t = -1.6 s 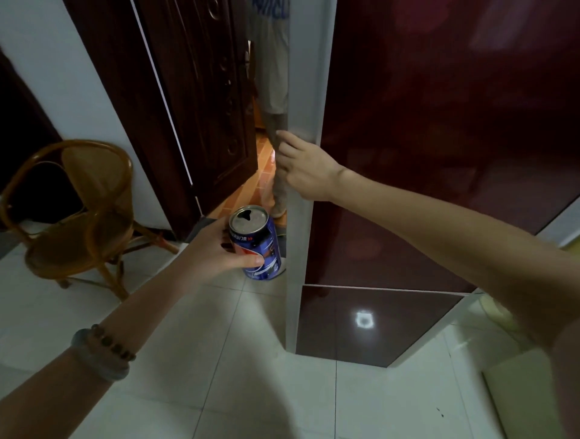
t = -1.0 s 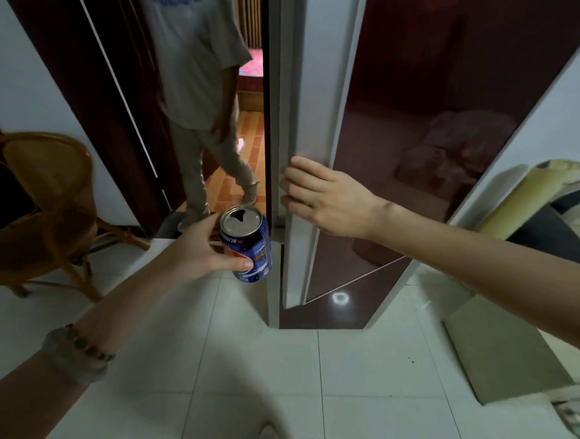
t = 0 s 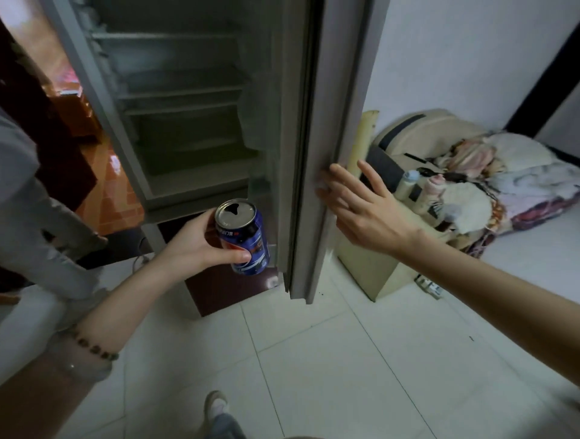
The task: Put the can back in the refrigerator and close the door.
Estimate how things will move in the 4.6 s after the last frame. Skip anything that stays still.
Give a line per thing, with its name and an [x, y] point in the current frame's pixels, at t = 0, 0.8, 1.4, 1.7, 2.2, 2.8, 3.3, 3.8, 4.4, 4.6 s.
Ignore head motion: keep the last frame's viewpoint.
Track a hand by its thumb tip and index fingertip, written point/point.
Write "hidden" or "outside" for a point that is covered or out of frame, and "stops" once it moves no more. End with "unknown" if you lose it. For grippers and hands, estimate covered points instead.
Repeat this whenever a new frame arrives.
blue Pepsi can: [242, 237] [343, 165] [352, 120] [364, 116] [396, 108] [414, 91] [438, 29] [422, 59] [421, 69] [421, 69]
dark red upper refrigerator door: [313, 145] [372, 90] [363, 57] [365, 59] [369, 58] [374, 51] [374, 51] [374, 51] [374, 51] [377, 42]
left hand: [250, 258]/[245, 213] [343, 192]/[350, 161] [354, 148]/[366, 121] [366, 144]/[377, 121] [393, 134]/[400, 110] [408, 117]/[414, 94] [435, 55]/[438, 33] [421, 83]/[422, 64] [415, 82]/[397, 56] [423, 84]/[421, 58]
right hand: [340, 204]/[323, 187] [424, 179]/[448, 153] [437, 166]/[463, 143] [441, 158]/[466, 132] [450, 149]/[469, 122] [457, 115]/[460, 91] [445, 74]/[435, 52] [433, 89]/[419, 83] [449, 83]/[447, 70] [472, 89]/[469, 66]

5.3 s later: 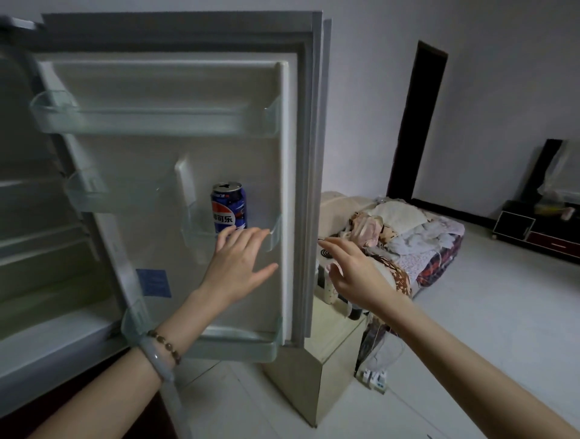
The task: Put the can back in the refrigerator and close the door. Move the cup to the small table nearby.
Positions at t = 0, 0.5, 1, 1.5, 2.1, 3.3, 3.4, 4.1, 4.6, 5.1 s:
dark red upper refrigerator door: [190, 195] [201, 215] [161, 252] outside outside outside outside outside stops
left hand: [275, 264]/[262, 236] [243, 301]/[223, 264] [105, 377]/[62, 335] outside outside outside outside outside outside outside
right hand: [332, 264]/[318, 236] [320, 288]/[298, 259] [259, 314]/[231, 281] [1, 435]/outside outside outside outside outside outside outside

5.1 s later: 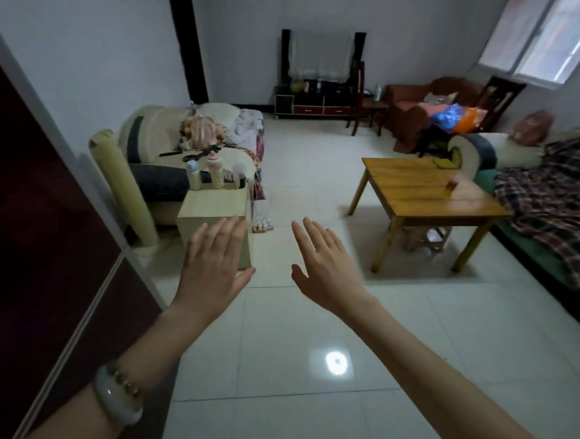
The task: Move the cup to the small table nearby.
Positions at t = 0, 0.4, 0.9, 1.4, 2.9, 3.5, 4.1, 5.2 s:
clear plastic cup of cola: [450, 186] [450, 186] [450, 186] [450, 186] [450, 186] [450, 186] [450, 186] [454, 157]
left hand: [248, 273]/[237, 224] [377, 263]/[376, 219] [475, 257]/[482, 218] [510, 219]/[517, 189] [509, 156]/[503, 141] [479, 155]/[470, 145] [461, 184]/[448, 179] [469, 153]/[457, 148]
right hand: [295, 267]/[298, 222] [417, 260]/[428, 220] [521, 260]/[541, 231] [549, 213]/[567, 192] [526, 150]/[528, 141] [494, 151]/[491, 143] [466, 183]/[461, 179] [471, 154]/[461, 151]

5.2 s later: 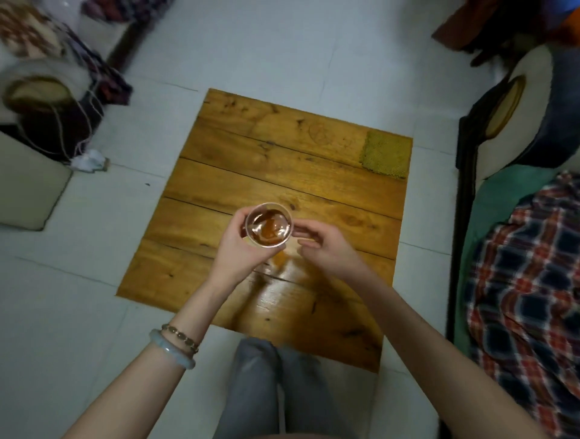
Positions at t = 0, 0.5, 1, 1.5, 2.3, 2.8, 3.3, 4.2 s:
clear plastic cup of cola: [269, 226] outside outside outside outside outside outside outside
left hand: [284, 247]/[266, 212] [12, 357]/outside outside outside outside outside outside outside
right hand: [300, 250]/[286, 221] [83, 330]/[34, 299] outside outside outside outside outside outside

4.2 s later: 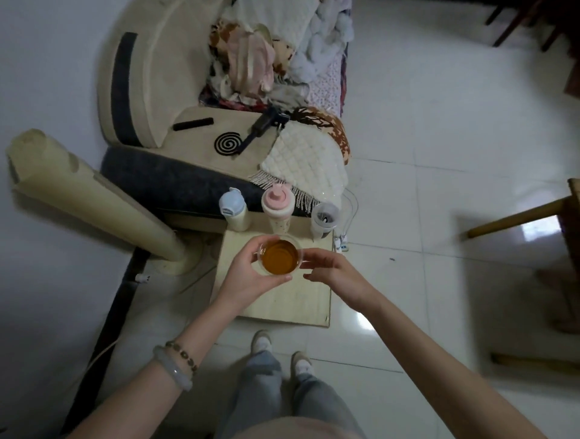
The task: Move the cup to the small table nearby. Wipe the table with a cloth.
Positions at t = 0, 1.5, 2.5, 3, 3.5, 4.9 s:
clear plastic cup of cola: [279, 256] [275, 270] [277, 272] [278, 273] [278, 273] hidden
left hand: [294, 276]/[281, 236] [274, 287]/[267, 256] [337, 309]/[367, 250] outside outside outside
right hand: [312, 276]/[294, 254] [293, 275]/[287, 264] [396, 323]/[419, 278] outside outside outside

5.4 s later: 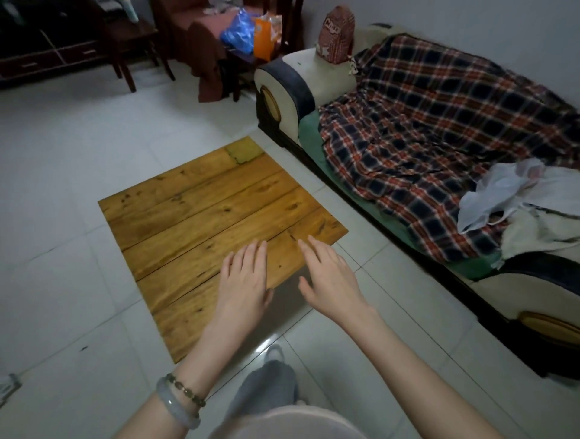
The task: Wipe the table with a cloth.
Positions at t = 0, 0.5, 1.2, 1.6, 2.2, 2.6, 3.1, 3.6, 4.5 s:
yellow-green cloth: [244, 150] [244, 150] [244, 150] [244, 150] [244, 149] [244, 151] [254, 170] [290, 186] [298, 205]
left hand: [267, 303]/[257, 251] [259, 220]/[245, 185] [240, 178]/[224, 152] [233, 178]/[216, 155] [230, 179]/[219, 169] [230, 177]/[222, 172] [240, 205]/[229, 194] [260, 232]/[243, 224] [280, 246]/[246, 233]
right hand: [301, 276]/[300, 238] [281, 196]/[276, 169] [264, 139]/[257, 122] [252, 139]/[246, 130] [232, 155]/[234, 147] [234, 155]/[232, 149] [248, 173]/[242, 173] [280, 186]/[276, 184] [297, 218]/[286, 210]

